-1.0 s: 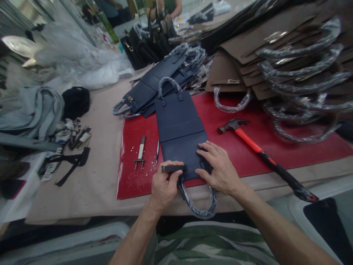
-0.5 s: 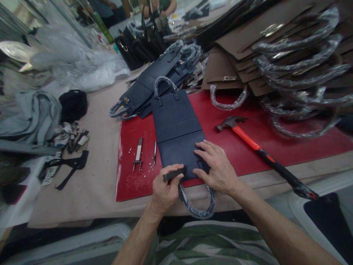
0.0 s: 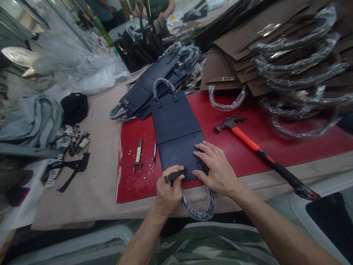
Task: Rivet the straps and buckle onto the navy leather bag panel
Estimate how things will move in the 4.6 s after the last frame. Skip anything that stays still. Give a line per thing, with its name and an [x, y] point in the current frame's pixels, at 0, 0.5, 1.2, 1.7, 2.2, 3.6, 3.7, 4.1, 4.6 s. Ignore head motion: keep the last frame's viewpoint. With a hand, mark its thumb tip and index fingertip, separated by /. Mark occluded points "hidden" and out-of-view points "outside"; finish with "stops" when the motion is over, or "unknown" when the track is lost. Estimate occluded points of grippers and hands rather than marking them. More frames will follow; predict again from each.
claw hammer with orange and black handle: [260, 152] [260, 152] [257, 160] [272, 157] hidden [253, 160] stops
flat dark metal chisel punch: [175, 175] [177, 171] [182, 167] [184, 165] [184, 167] [173, 170] [171, 169] [163, 168] [170, 172]
left hand: [179, 174]/[180, 171] [181, 171]/[184, 168] [184, 171]/[188, 168] [184, 170]/[188, 168] [184, 171]/[188, 169] [178, 172]/[179, 167] [176, 171]/[178, 167] [171, 171]/[172, 167] [177, 173]/[178, 169]
right hand: [193, 171]/[193, 154] [194, 171]/[194, 154] [247, 150]/[249, 148] [246, 156]/[255, 172] unknown

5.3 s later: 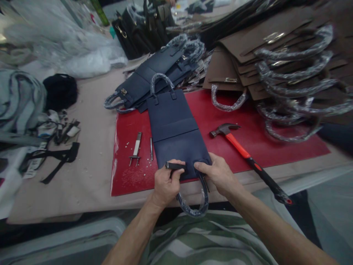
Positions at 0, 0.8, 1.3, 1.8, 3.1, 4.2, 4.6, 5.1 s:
claw hammer with orange and black handle: [248, 158] [252, 160] [291, 160] hidden [244, 157] stops
flat dark metal chisel punch: [175, 166] [184, 170] [186, 169] [186, 170] [121, 154] [124, 160] stops
thin round metal hole punch: [152, 149] [152, 149] [152, 149] [152, 149] [152, 149] [149, 148] [174, 158] [178, 162]
left hand: [180, 167]/[183, 164] [186, 168]/[188, 165] [187, 167]/[189, 164] [187, 167]/[190, 165] [127, 159]/[128, 159] [154, 148]/[153, 150] [178, 159]/[178, 159] [179, 163]/[184, 164]
right hand: [194, 163]/[194, 160] [241, 154]/[245, 155] [259, 155]/[258, 167] unknown

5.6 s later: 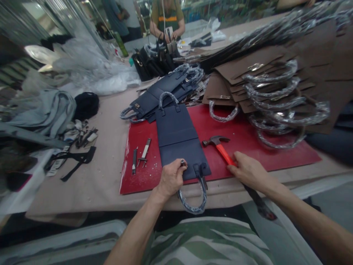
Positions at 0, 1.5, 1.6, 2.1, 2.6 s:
claw hammer with orange and black handle: [235, 169] [239, 164] [237, 158] [234, 159] [234, 159]
thin round metal hole punch: [183, 164] [185, 165] [186, 166] [178, 162] [150, 161]
left hand: [183, 166]/[187, 167] [185, 167]/[189, 168] [185, 168]/[189, 168] [180, 162]/[184, 166] [155, 159]/[158, 162]
right hand: [231, 163]/[233, 163] [228, 163]/[235, 171] [229, 155]/[232, 161] [193, 174]/[198, 160] [198, 179]/[205, 163]

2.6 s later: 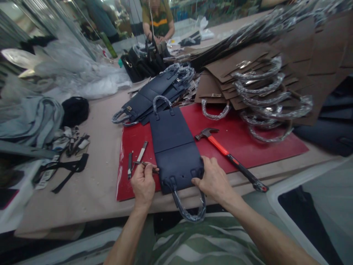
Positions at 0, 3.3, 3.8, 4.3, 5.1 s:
navy leather bag panel with metal buckle: [147, 95] [155, 89] [138, 103] [149, 118] [163, 139]
thin round metal hole punch: [146, 165] hidden hidden hidden [163, 180]
left hand: [150, 162]/[154, 165] [119, 121]/[128, 117] [161, 144]/[159, 138] unknown

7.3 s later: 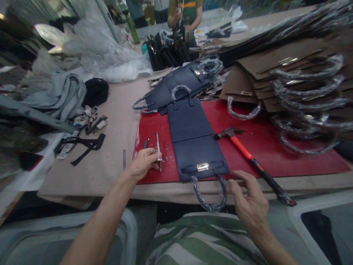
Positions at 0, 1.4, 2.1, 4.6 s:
two-pronged silver metal punch: [159, 151] [162, 152] [162, 157] [175, 157]
left hand: [166, 154]/[161, 156] [172, 154]/[173, 153] [172, 163]/[174, 159] [179, 162]/[183, 159]
right hand: [230, 180]/[230, 173] [187, 175]/[187, 176] [188, 180]/[188, 171] unknown

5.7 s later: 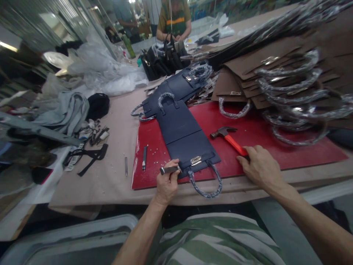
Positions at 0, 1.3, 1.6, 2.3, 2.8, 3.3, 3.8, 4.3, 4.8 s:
claw hammer with orange and black handle: [249, 157] [234, 156] [232, 165] [255, 153] [254, 157] stops
two-pronged silver metal punch: [170, 169] [179, 161] [180, 162] [179, 161] [179, 170] [178, 153] [182, 147] stops
left hand: [177, 170]/[179, 166] [181, 166]/[185, 163] [180, 167]/[184, 163] [180, 166]/[183, 163] [180, 170]/[182, 166] [187, 155]/[188, 152] [191, 150]/[194, 149] stops
right hand: [239, 155]/[243, 151] [224, 157]/[237, 166] [224, 158]/[237, 165] [249, 148]/[252, 155] [213, 158]/[216, 155] [209, 160]/[210, 156] [204, 165]/[205, 169] [202, 163]/[203, 169] [204, 169]/[202, 170]

